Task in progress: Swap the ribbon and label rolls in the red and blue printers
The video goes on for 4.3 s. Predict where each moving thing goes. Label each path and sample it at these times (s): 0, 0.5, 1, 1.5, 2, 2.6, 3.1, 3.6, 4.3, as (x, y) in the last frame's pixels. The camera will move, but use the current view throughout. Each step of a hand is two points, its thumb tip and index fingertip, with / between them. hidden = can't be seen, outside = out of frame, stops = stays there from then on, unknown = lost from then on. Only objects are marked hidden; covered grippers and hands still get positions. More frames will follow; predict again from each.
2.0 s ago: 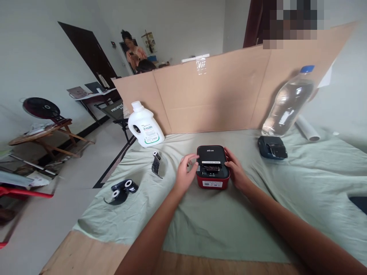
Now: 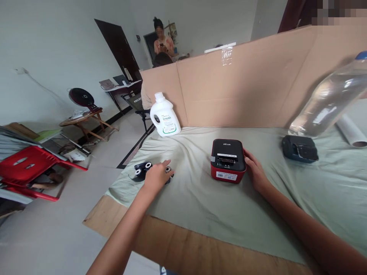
red and black printer: (215, 149) (208, 143) (172, 139) stops
small dark blue printer: (299, 149) (299, 149) (299, 149) (299, 149) (297, 147) (232, 165) (235, 167) stops
left hand: (173, 170)/(172, 160) (196, 142)/(197, 133) (164, 138)/(164, 133) (188, 148)/(191, 139) (245, 211)/(249, 193) (246, 216)/(250, 201) (232, 196)/(234, 200) (222, 160)/(223, 159) (224, 163)/(224, 158)

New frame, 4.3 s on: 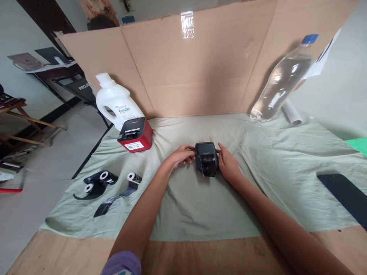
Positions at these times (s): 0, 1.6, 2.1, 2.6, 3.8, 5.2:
small dark blue printer: (206, 158) (205, 158) (206, 157) (205, 149) (205, 157) (204, 154)
black ribbon roll with white core: hidden (206, 154) (206, 154) hidden (204, 149) (151, 170)
left hand: (195, 156)/(195, 151) (196, 157)/(198, 163) unknown
right hand: (219, 154)/(217, 143) (218, 154)/(212, 148) stops

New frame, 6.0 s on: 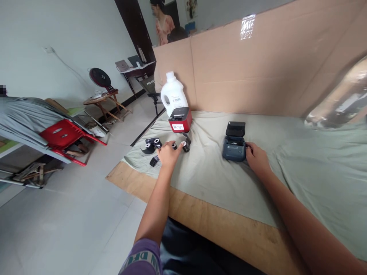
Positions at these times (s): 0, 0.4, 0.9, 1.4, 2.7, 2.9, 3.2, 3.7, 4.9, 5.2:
black ribbon roll with white core: (174, 146) (173, 147) (214, 136) (224, 135) (233, 140) (233, 140) (233, 141) hidden hidden hidden
left hand: (181, 143)/(175, 143) (175, 147)/(172, 142) (211, 140)/(210, 130) (227, 144)/(224, 131) (235, 155)/(231, 145) (235, 155)/(232, 145) (236, 156)/(233, 146) (239, 160)/(239, 160) (231, 152)/(234, 145) (230, 156)/(228, 139)
right hand: (248, 148)/(244, 144) (248, 148)/(244, 144) (242, 135)/(236, 136) (227, 137)/(223, 131) (235, 143)/(234, 142) (236, 142)/(234, 139) (236, 139)/(244, 127) (240, 140)/(236, 133) (235, 141)/(236, 135) (235, 141)/(241, 137)

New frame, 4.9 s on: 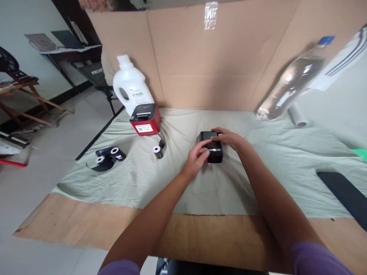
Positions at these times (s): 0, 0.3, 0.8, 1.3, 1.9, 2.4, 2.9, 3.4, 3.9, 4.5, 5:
red and black printer: (146, 120) (146, 120) (146, 120) (146, 120) (146, 120) (146, 119) (192, 101) (215, 146) (215, 149) stops
small dark blue printer: (211, 147) (210, 148) (227, 137) (274, 131) (269, 131) stops
left hand: (210, 151)/(211, 142) (207, 153)/(203, 136) (222, 149)/(225, 128) (267, 142)/(270, 122) (214, 118)/(217, 102) (135, 118)/(135, 114) (182, 111)/(173, 98) (208, 161)/(198, 142) (208, 163)/(202, 150) (205, 162)/(199, 151) (205, 162)/(200, 149)
right hand: (210, 138)/(210, 131) (209, 137)/(214, 133) (240, 123)/(231, 128) (295, 123)/(280, 123) (256, 122)/(254, 113) (147, 127)/(152, 112) unknown

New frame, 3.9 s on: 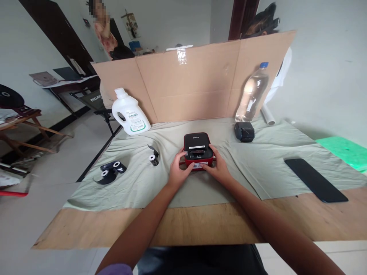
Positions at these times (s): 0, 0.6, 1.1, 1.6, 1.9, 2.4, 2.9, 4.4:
black ribbon roll with white core: (154, 160) (154, 160) (154, 160) (154, 160) (154, 160) (154, 160) hidden (182, 146)
black ribbon roll with white core: hidden hidden hidden hidden hidden (197, 145) (127, 162) (122, 173)
left hand: (193, 163)/(187, 153) (192, 163)/(186, 155) (191, 163)/(187, 154) (191, 163)/(187, 153) (192, 163)/(188, 153) (192, 163)/(188, 153) (190, 162)/(187, 152) (188, 161)/(183, 161)
right hand: (201, 165)/(209, 144) (201, 165)/(208, 145) (202, 164)/(210, 143) (204, 140)/(202, 135) (198, 139)/(197, 141) (194, 143)/(197, 142) (126, 164)/(125, 161) (177, 153)/(174, 151)

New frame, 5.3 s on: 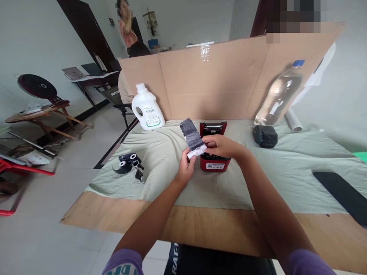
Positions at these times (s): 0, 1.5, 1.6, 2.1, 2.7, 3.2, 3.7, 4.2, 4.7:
black ribbon roll with white core: (205, 144) (213, 146) (213, 145) (212, 146) hidden hidden hidden hidden hidden
left hand: (194, 155)/(192, 147) (208, 163)/(212, 160) (210, 164)/(214, 159) (219, 159)/(220, 156) (213, 154)/(217, 153) (213, 150)/(217, 151) (212, 147)/(214, 145) (204, 148)/(203, 136) (205, 149)/(203, 136)
right hand: (206, 152)/(203, 151) (216, 146)/(210, 143) (218, 144)/(212, 142) (215, 144)/(211, 144) (228, 120)/(224, 125) (226, 143)/(223, 134) stops

